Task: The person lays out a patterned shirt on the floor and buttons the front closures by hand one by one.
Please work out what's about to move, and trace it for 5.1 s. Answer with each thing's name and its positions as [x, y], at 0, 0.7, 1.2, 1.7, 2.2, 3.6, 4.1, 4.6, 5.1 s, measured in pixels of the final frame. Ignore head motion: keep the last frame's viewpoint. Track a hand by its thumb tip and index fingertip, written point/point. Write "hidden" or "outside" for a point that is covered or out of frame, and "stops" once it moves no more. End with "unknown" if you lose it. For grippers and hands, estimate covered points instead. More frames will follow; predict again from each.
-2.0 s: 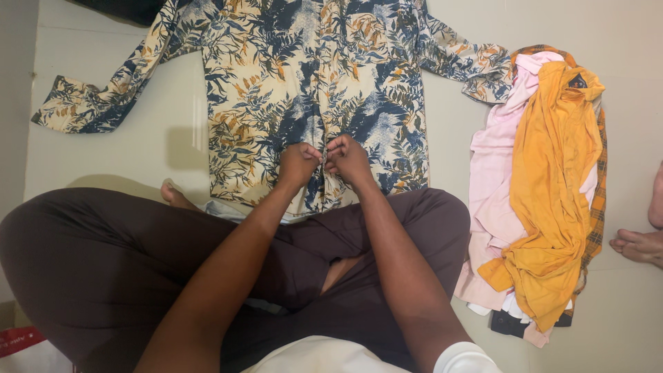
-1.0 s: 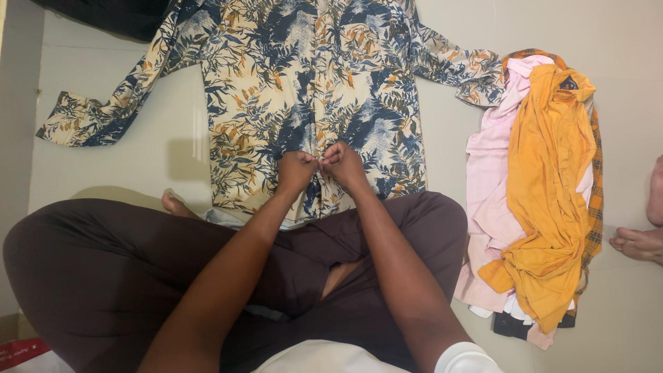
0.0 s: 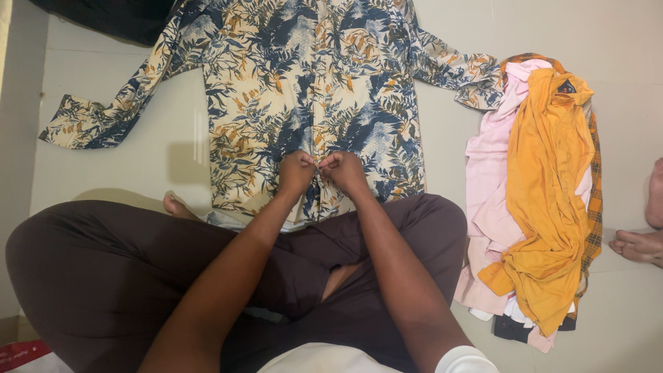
left hand: [314, 165]/[312, 163] [314, 165]/[311, 162] [314, 166]/[313, 163] [318, 183]/[309, 167] [308, 212]/[297, 157] [321, 189]/[281, 138] [323, 184]/[285, 133] [310, 154]/[307, 137] [312, 150]/[316, 152]
right hand: [324, 173]/[323, 167] [323, 174]/[322, 166] [322, 168]/[323, 165] [329, 194]/[332, 184] [317, 213]/[320, 208] [352, 157]/[387, 123] [339, 149]/[361, 118] [334, 144]/[335, 141] [322, 163]/[330, 150]

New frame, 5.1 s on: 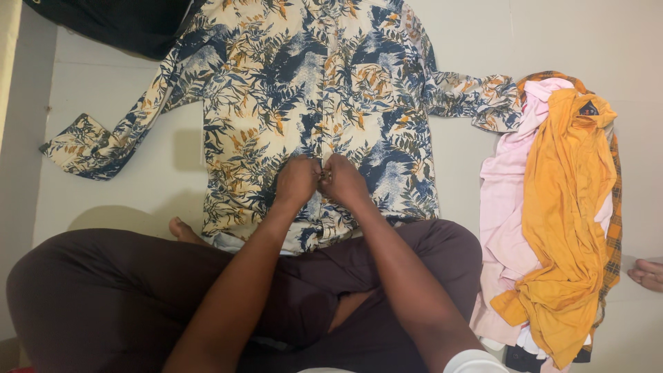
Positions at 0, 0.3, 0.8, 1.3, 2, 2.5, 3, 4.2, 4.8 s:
left hand: [313, 171]/[317, 173] [313, 172]/[317, 171] [314, 173]/[317, 173] [321, 171]/[321, 169] [322, 171]/[314, 158] [322, 170]/[321, 167] stops
right hand: [323, 184]/[332, 171] [328, 176]/[330, 172] [336, 171]/[338, 164] [332, 167]/[330, 169] stops

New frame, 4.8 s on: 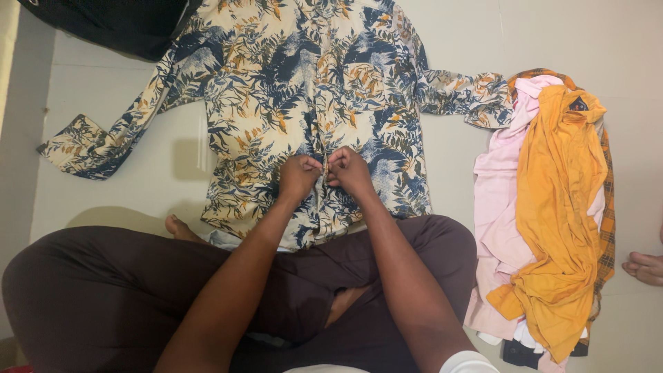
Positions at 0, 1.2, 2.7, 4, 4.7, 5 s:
left hand: [319, 170]/[319, 168] [316, 168]/[318, 166] [316, 168]/[313, 166] [325, 190]/[296, 145] [328, 199]/[293, 145] [326, 204]/[293, 152]
right hand: [330, 165]/[330, 161] [327, 169]/[332, 158] [322, 173]/[322, 169] [348, 156]/[371, 130] [338, 166]/[359, 135] [338, 174]/[364, 138]

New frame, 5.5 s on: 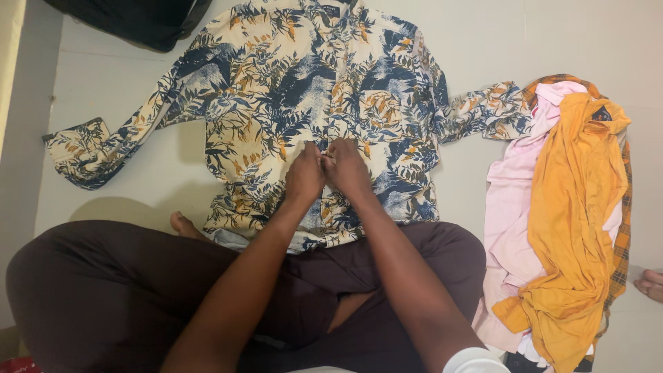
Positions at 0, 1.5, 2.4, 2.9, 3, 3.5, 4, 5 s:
left hand: [319, 161]/[315, 154] [323, 170]/[324, 166] stops
right hand: [325, 160]/[333, 150] [339, 162]/[343, 158] [332, 164]/[331, 166] [331, 164]/[331, 164] [338, 165]/[337, 162] [334, 166]/[338, 158] [335, 168]/[337, 156] [338, 162]/[337, 156]

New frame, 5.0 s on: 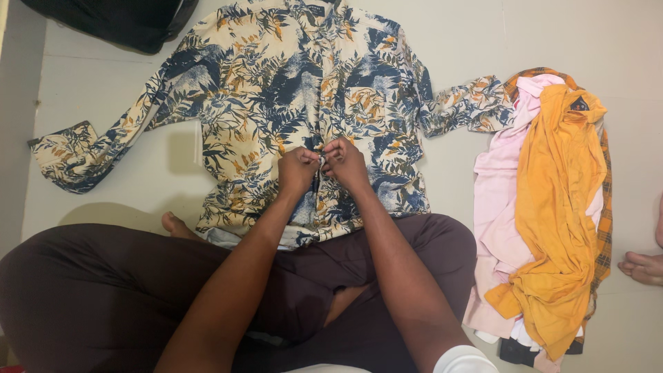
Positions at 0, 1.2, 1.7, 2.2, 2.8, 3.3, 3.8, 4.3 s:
left hand: [317, 161]/[315, 158] [317, 157]/[315, 158] [314, 158]/[312, 158] [314, 157]/[311, 158] [313, 158]/[311, 157] [313, 160]/[311, 156] [313, 164]/[304, 155] [321, 179]/[284, 138]
right hand: [329, 158]/[327, 151] [323, 161]/[327, 157] [322, 165]/[325, 158] [322, 166]/[321, 158] [321, 165]/[321, 159] [322, 164]/[322, 161] [326, 175]/[345, 136] [333, 168]/[362, 130]

